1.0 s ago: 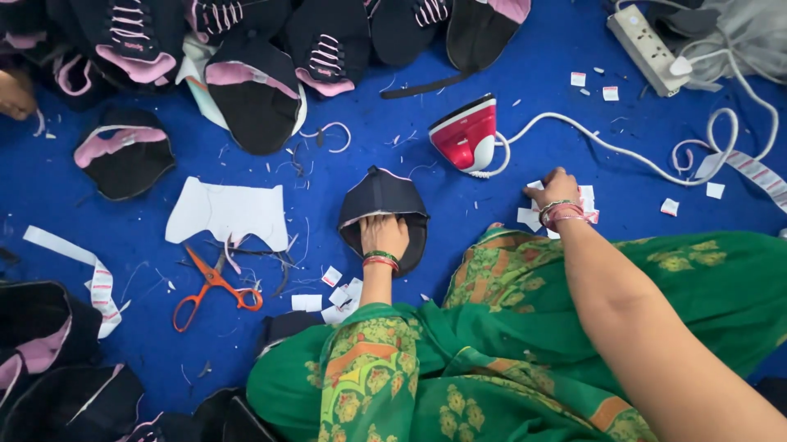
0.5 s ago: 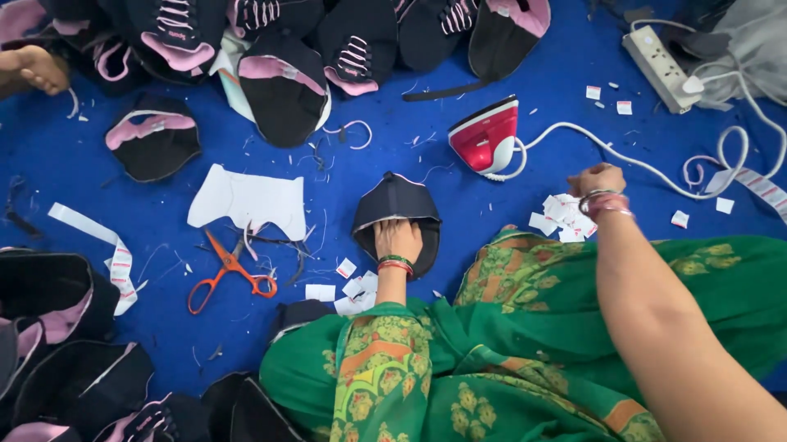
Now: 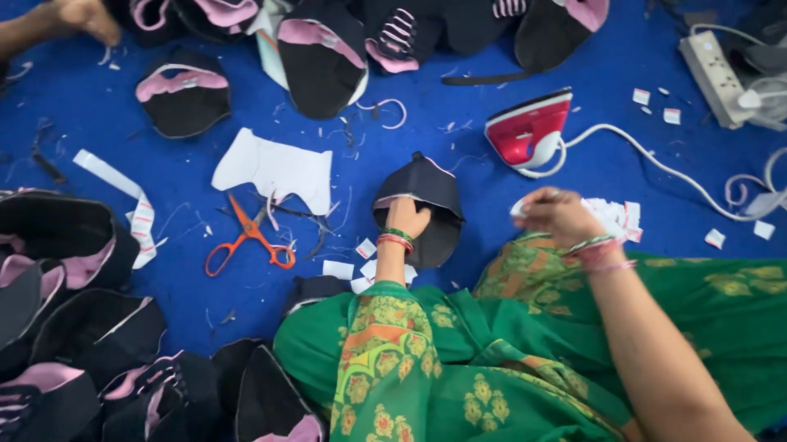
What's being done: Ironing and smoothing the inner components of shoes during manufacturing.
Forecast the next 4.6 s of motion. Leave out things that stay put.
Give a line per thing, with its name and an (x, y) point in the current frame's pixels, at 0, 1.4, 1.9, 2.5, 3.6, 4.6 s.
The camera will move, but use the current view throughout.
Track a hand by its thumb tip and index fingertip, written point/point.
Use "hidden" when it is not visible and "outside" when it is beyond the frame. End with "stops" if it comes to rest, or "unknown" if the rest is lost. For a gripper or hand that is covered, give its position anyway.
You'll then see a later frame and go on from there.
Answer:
navy shoe upper with pink lining: (419, 206) (427, 202) (425, 199) (419, 190) (418, 173) (421, 171)
red and white iron: (531, 133) (531, 133) (531, 133) (531, 133) (531, 133) (463, 187)
small white label: (518, 211) (417, 186) hidden hidden hidden hidden
left hand: (427, 207)/(421, 202) (411, 182)/(411, 178) (413, 188)/(416, 181) (417, 201)/(414, 180) (414, 184)/(413, 160) (417, 184)/(415, 164)
right hand: (524, 210)/(521, 206) (441, 220)/(432, 197) (441, 216)/(427, 188) (431, 205)/(421, 183) (458, 186)/(458, 171) (437, 182)/(455, 159)

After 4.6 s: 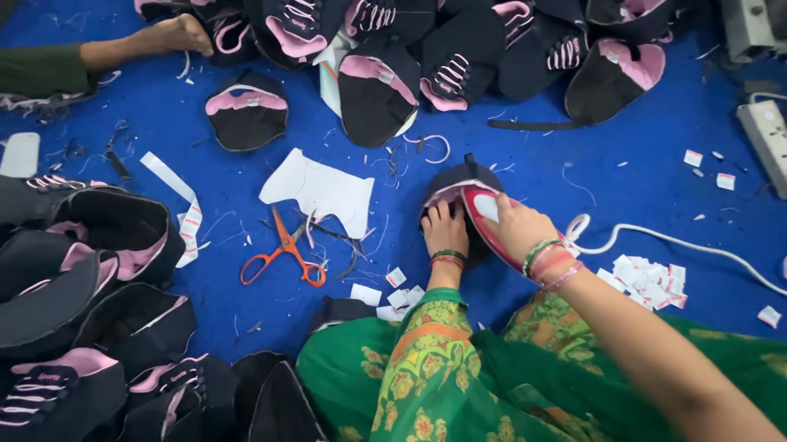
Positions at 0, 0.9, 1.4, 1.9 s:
left hand: (457, 219)/(457, 198) (450, 222)/(451, 200) (450, 224)/(446, 206) (445, 234)/(435, 196)
right hand: (481, 223)/(501, 201) (484, 212)/(503, 197) (488, 211)/(504, 197) (472, 215)/(486, 195)

